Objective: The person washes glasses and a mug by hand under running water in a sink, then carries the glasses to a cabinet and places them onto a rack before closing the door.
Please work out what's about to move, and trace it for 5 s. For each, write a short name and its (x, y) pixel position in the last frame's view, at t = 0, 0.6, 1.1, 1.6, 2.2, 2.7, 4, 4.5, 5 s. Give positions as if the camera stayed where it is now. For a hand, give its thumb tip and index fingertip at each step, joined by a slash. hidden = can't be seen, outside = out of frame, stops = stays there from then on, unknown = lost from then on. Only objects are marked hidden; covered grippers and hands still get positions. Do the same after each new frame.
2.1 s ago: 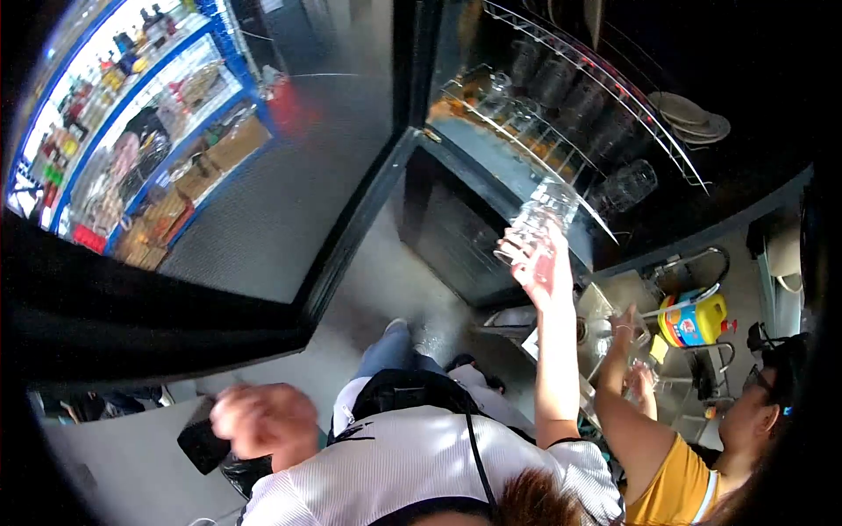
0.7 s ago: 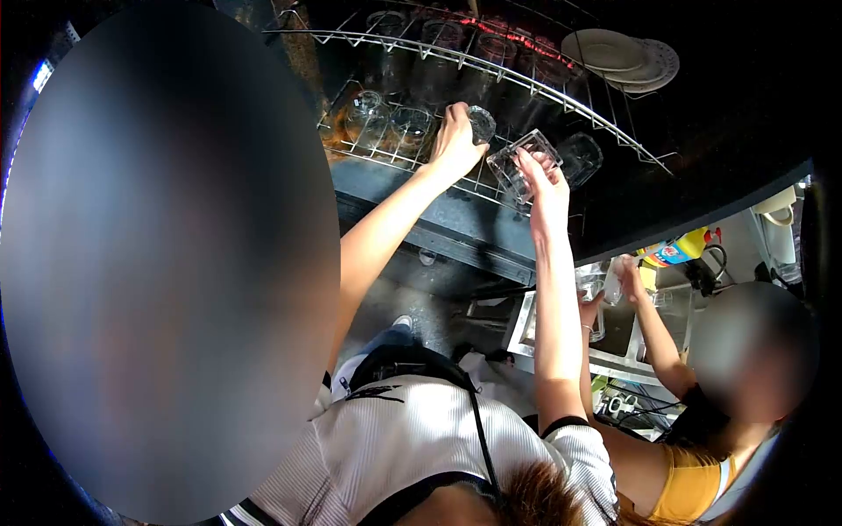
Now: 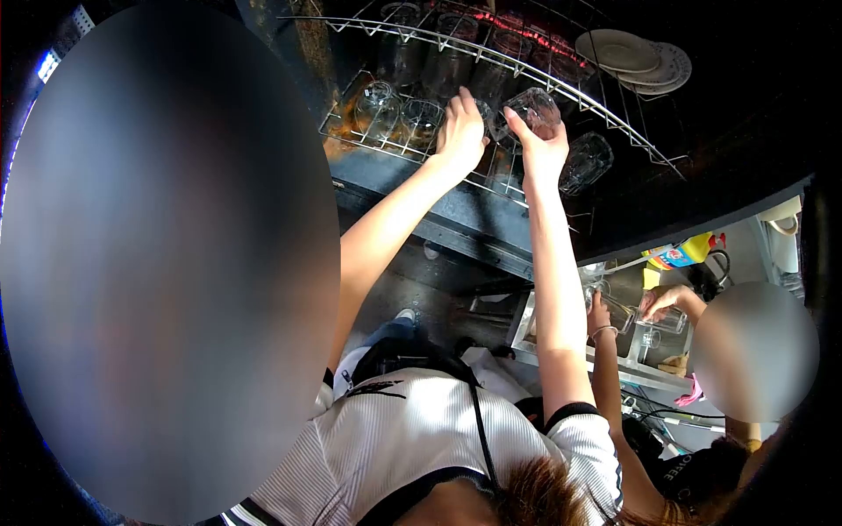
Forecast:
faceted clear glass: (531, 116) (486, 91) (479, 104) stops
short clear glass: (479, 120) (464, 134) stops
stack of tall clear glasses: hidden (647, 312) (647, 312) (647, 312) (647, 312) (611, 214) (559, 191) (515, 190) (572, 182)
left hand: (484, 138)/(462, 89) (405, 161)/(400, 143) (383, 180)/(377, 167) (386, 269)/(382, 271) (520, 319)/(540, 246) (560, 235)/(576, 198) (492, 279)/(479, 183) (476, 248)/(458, 173) (526, 214)/(531, 152)
right hand: (511, 113)/(535, 105) (466, 98)/(497, 83) (460, 110)/(505, 97) (522, 236)/(515, 264) (521, 389)/(523, 391) (636, 301)/(687, 299) (545, 218)/(571, 178) (525, 199)/(542, 167) (571, 185)/(597, 166)

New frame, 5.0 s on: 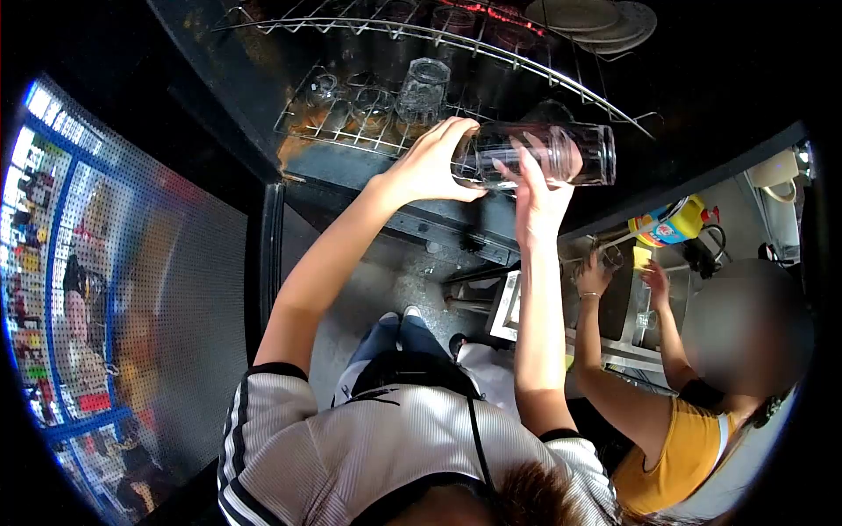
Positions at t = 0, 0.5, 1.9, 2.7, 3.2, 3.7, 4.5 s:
stack of tall clear glasses: (533, 155) (518, 136) (488, 99) (478, 95) stops
black-framed glass cabinet door: (138, 302) (138, 302) (138, 302) (138, 302) (138, 302) (138, 302) (117, 318)
left hand: (478, 192)/(477, 126) (479, 173)/(471, 111) (467, 154)/(445, 130) (442, 155)/(436, 152) (346, 217)/(344, 216) outside (191, 482)/(180, 461)
right hand: (519, 156)/(553, 133) (484, 143)/(522, 116) (460, 111)/(493, 99) (454, 103)/(511, 84) (452, 223)/(454, 226) (367, 316)/(366, 311) (424, 437)/(420, 431)

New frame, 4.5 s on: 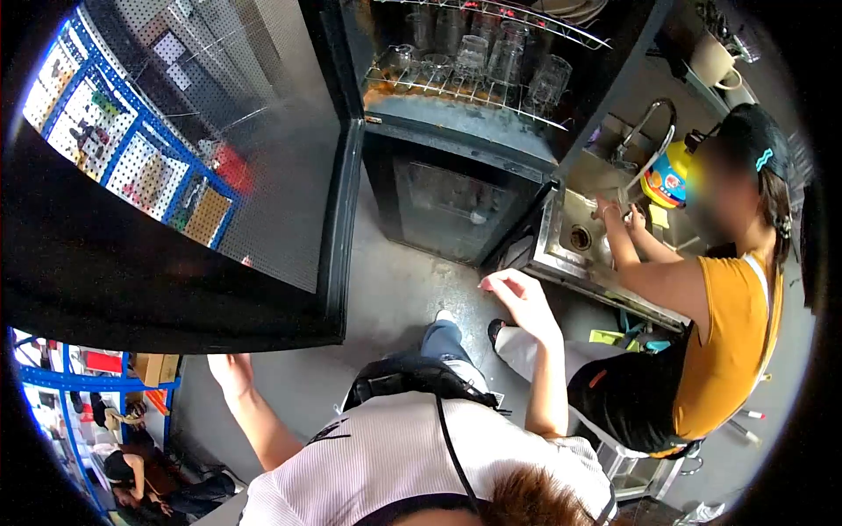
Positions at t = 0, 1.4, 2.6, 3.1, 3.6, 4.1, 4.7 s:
black-framed glass cabinet door: (204, 164) (245, 143) stops
left hand: (210, 338)/(210, 308) (393, 188)/(392, 174) (410, 157)/(410, 147) (419, 150)/(419, 143) (443, 159)/(441, 156) (444, 171)/(439, 165) (478, 180)/(475, 175)
right hand: (493, 283)/(488, 283) (533, 100)/(561, 92) (534, 87)/(560, 80) (534, 85)/(549, 84) (580, 153)/(577, 156) (584, 177)/(580, 178) (610, 204)/(610, 203)

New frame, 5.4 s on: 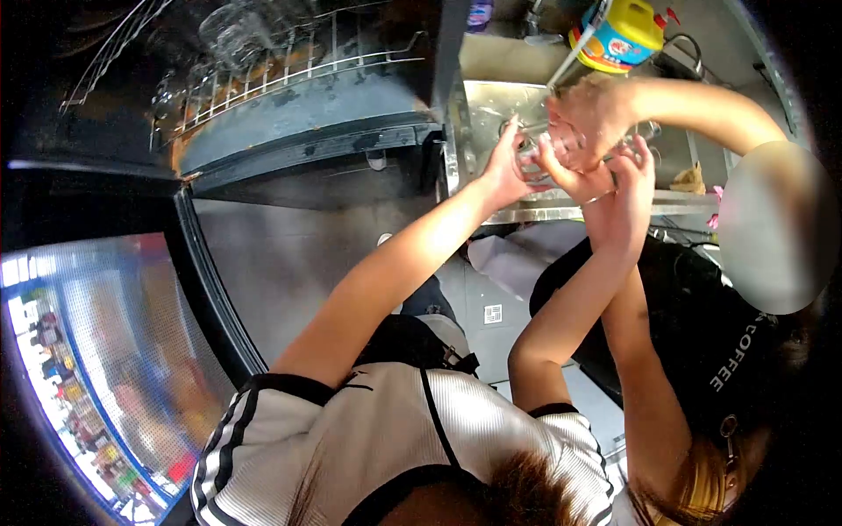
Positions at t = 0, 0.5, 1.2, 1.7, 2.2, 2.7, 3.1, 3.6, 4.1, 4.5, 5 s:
stack of tall clear glasses: (568, 142) (620, 134) (316, 115) (246, 76) (339, 12) outside outside outside outside outside outside
left hand: (511, 117)/(536, 135) (524, 103)/(542, 97) (257, 115)/(306, 31) (224, 84)/(253, 48) (294, 0)/(323, 23) (323, 3)/(356, 18) (333, 3)/(364, 16) outside/(355, 18) (309, 7)/(340, 25) (227, 107)/(260, 90) (194, 318)/(190, 313)
right hand: (611, 159)/(633, 137) (587, 138)/(626, 132) (354, 173)/(462, 36) (255, 114)/(321, 18) (293, 37)/outside (296, 25)/outside (309, 20)/outside (317, 7)/outside (326, 8)/outside (330, 43)/outside (369, 201)/(373, 210)

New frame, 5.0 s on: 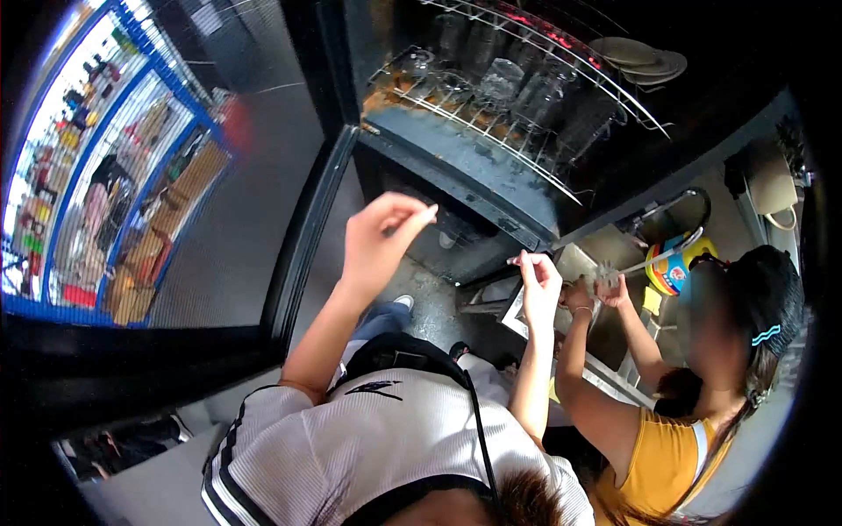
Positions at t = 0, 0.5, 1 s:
black-framed glass cabinet door: (178, 197) (178, 197) (191, 170)
left hand: (427, 218)/(425, 212) (124, 425)/(102, 401) (160, 392)/(155, 369)
right hand: (524, 255)/(518, 261) (488, 284)/(489, 308) (466, 345)/(461, 367)

